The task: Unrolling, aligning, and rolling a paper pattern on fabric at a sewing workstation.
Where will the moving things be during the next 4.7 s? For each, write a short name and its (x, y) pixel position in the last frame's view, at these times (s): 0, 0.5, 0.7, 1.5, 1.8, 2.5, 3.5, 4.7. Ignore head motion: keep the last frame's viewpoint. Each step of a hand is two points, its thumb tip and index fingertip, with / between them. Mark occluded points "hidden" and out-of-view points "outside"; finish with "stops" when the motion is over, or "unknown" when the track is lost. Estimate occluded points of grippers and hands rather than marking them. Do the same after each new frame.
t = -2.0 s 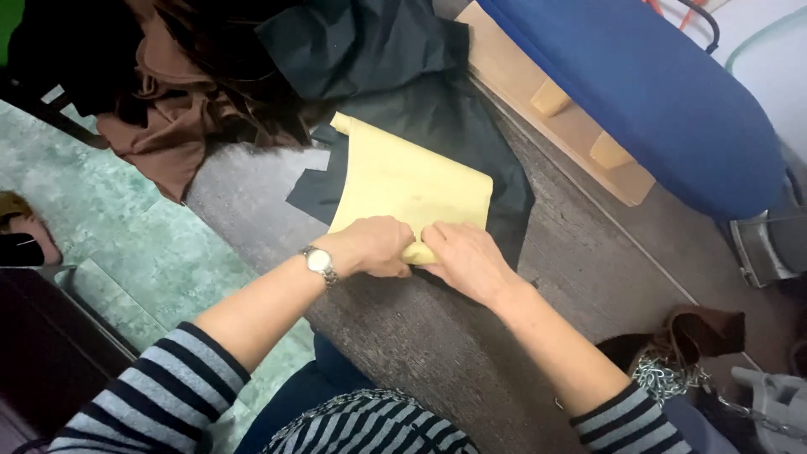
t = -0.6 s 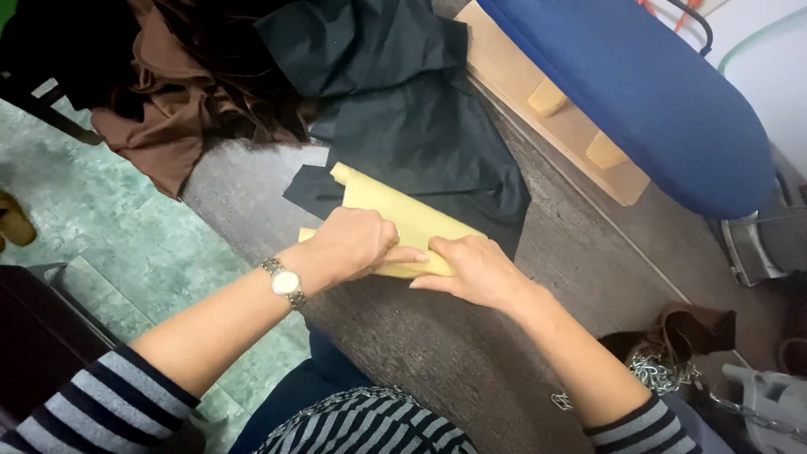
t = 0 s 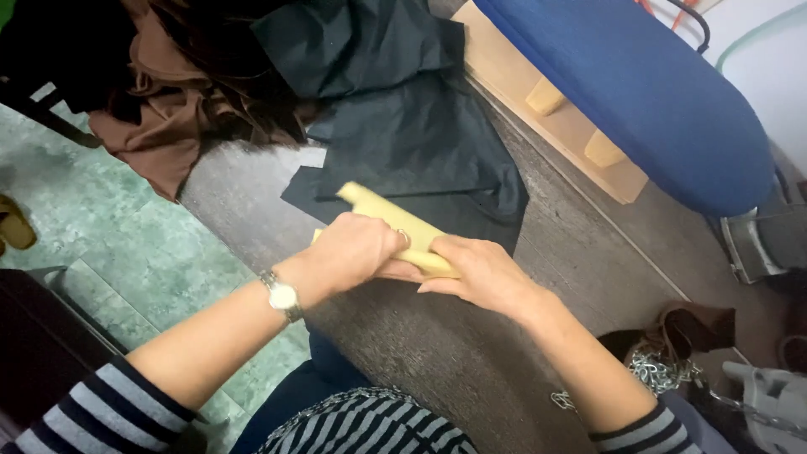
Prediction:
yellow paper pattern: (401, 237) (400, 261) (407, 253) (400, 304) (404, 311) (329, 309) (231, 299) (72, 150)
left hand: (415, 279)/(395, 253) (415, 266)/(377, 264) (416, 261)/(384, 239) (418, 280)/(393, 247) (395, 299)/(385, 255) (331, 297)/(306, 280) (211, 295)/(190, 287) (51, 130)/(32, 139)
right hand: (418, 288)/(438, 270) (440, 288)/(449, 261) (442, 284)/(463, 273) (426, 288)/(452, 286) (428, 288)/(456, 292) (364, 296)/(381, 276) (267, 285)/(285, 254) (111, 135)/(108, 105)

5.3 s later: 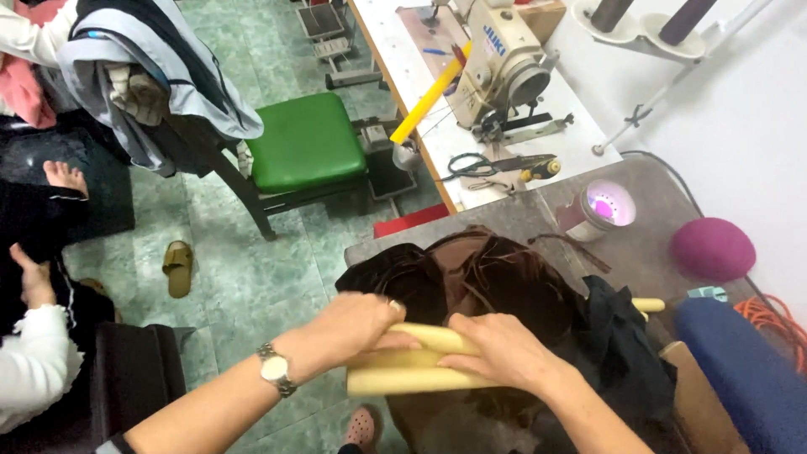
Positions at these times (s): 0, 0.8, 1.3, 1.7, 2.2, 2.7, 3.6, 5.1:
yellow paper pattern: (416, 357) (260, 296) (157, 291) (85, 294) (80, 253) (99, 220) (79, 207) (69, 208)
left hand: (420, 343)/(382, 333) (247, 275)/(209, 291) (145, 302)/(120, 292) (72, 281)/(32, 303) (73, 280)/(48, 253) (74, 195)/(67, 206) (97, 230)/(77, 198) (76, 230)/(63, 216)
right hand: (441, 364)/(467, 342) (289, 291)/(305, 270) (175, 294)/(199, 267) (124, 283)/(144, 260) (102, 259)/(131, 235) (134, 223)/(149, 193) (114, 208)/(129, 190) (104, 211)/(122, 196)

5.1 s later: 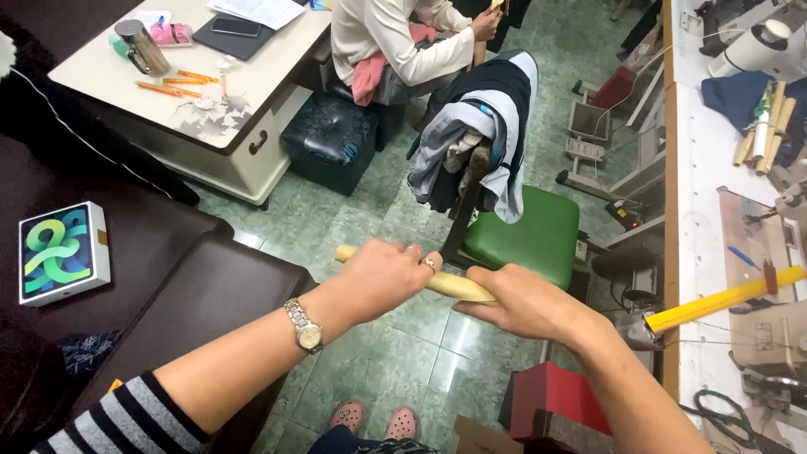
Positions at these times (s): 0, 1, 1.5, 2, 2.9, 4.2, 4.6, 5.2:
yellow paper pattern: (431, 277) (424, 280) (401, 244) (292, 119) (227, 45) hidden hidden hidden
blue pen: (161, 21) (161, 21) (161, 21) (161, 21) (161, 21) (156, 40) (171, 15) outside
white handwritten note sheets: (151, 20) (151, 20) (151, 20) (151, 20) (151, 20) (151, 20) (149, 26) outside
left hand: (416, 288)/(417, 272) (425, 298)/(417, 267) (408, 261)/(391, 237) (295, 130)/(289, 122) (239, 76)/(234, 67) unknown
right hand: (463, 310)/(478, 302) (454, 302)/(466, 287) (450, 259)/(453, 243) (318, 117)/(326, 111) outside (167, 33)/(162, 35) (165, 34)/(184, 24) outside

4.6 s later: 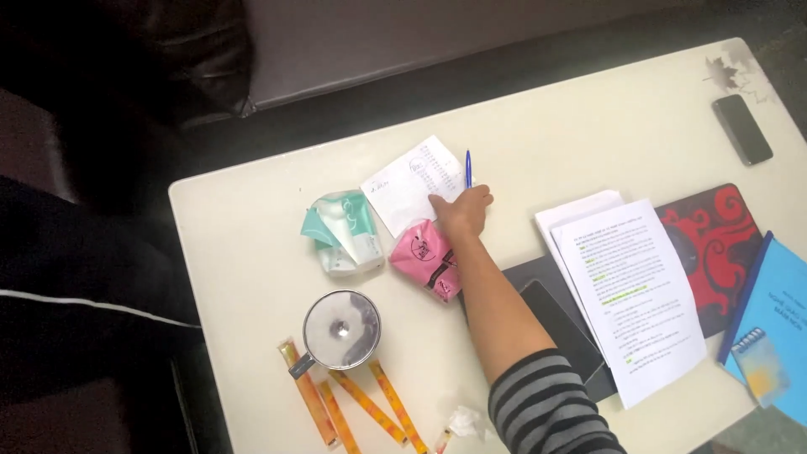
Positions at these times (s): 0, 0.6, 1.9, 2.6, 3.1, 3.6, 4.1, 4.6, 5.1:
blue pen: (468, 177) (628, 218) hidden hidden hidden hidden hidden hidden hidden
white handwritten note sheets: (414, 184) (519, 268) hidden hidden hidden hidden hidden hidden hidden
right hand: (428, 197)/(472, 194) (547, 244)/(555, 242) unknown

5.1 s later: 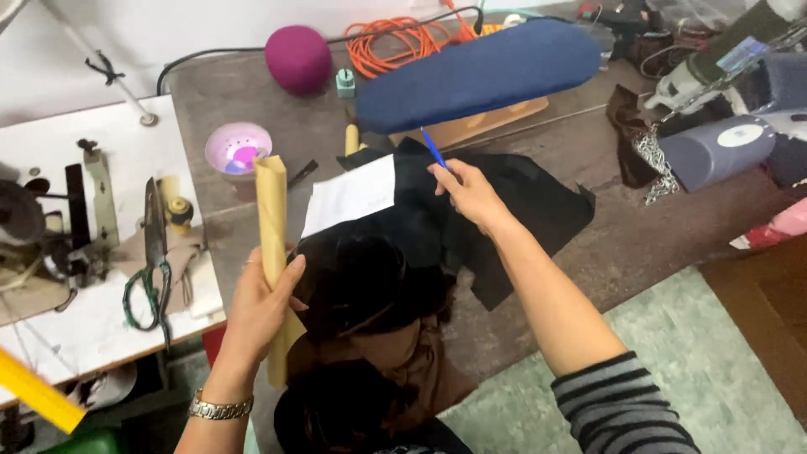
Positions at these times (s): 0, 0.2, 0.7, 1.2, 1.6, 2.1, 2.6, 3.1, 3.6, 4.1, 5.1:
yellow paper pattern: (275, 265) (299, 242) (410, 225) (476, 226) (485, 214) (521, 216) (528, 195) (533, 180) (528, 180) (526, 180) (512, 174)
blue pen: (436, 154) (449, 149) (495, 150) (501, 145) (506, 148) (551, 132) stops
left hand: (301, 257)/(293, 249) (318, 225)/(315, 226) (412, 202)/(418, 209) (468, 195)/(472, 206) (505, 194)/(481, 200) (543, 210)/(532, 218) (546, 211)/(535, 228) (548, 212)/(529, 228) (544, 210)/(528, 225) (538, 211)/(517, 225) (529, 209)/(503, 213)
right hand: (440, 168)/(433, 172) (461, 168)/(451, 165) (506, 157)/(496, 149) (510, 148)/(502, 143) (507, 146)/(502, 138) (515, 150)/(495, 174) (530, 127)/(524, 151) (538, 128)/(540, 153) (529, 128)/(535, 152) (528, 126)/(535, 148) (526, 129)/(500, 134)

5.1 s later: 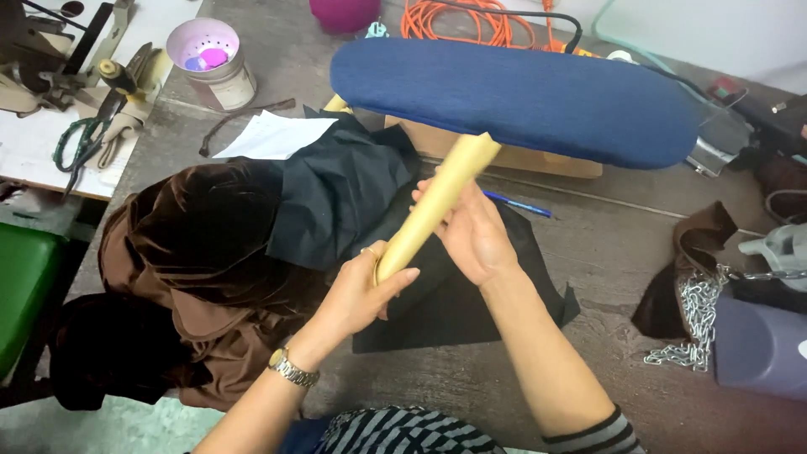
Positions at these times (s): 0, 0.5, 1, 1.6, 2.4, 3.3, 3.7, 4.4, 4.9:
yellow paper pattern: (425, 224) (420, 237) (429, 247) (408, 245) (398, 237) (394, 229) (384, 228) (380, 248) (393, 244)
left hand: (417, 276)/(400, 264) (412, 269)/(410, 273) (420, 285)/(402, 254) (402, 250)/(394, 230) (353, 220)/(360, 209) (308, 209)/(317, 192) (277, 214)/(289, 201) (215, 229)/(224, 216) (223, 233)/(226, 216)
right hand: (465, 180)/(441, 170) (430, 224)/(418, 189) (422, 219)/(423, 214) (421, 213)/(397, 220) (430, 242)/(438, 219) (460, 245)/(511, 215) (527, 231)/(535, 227) (561, 261)/(560, 259) (601, 269)/(596, 264)

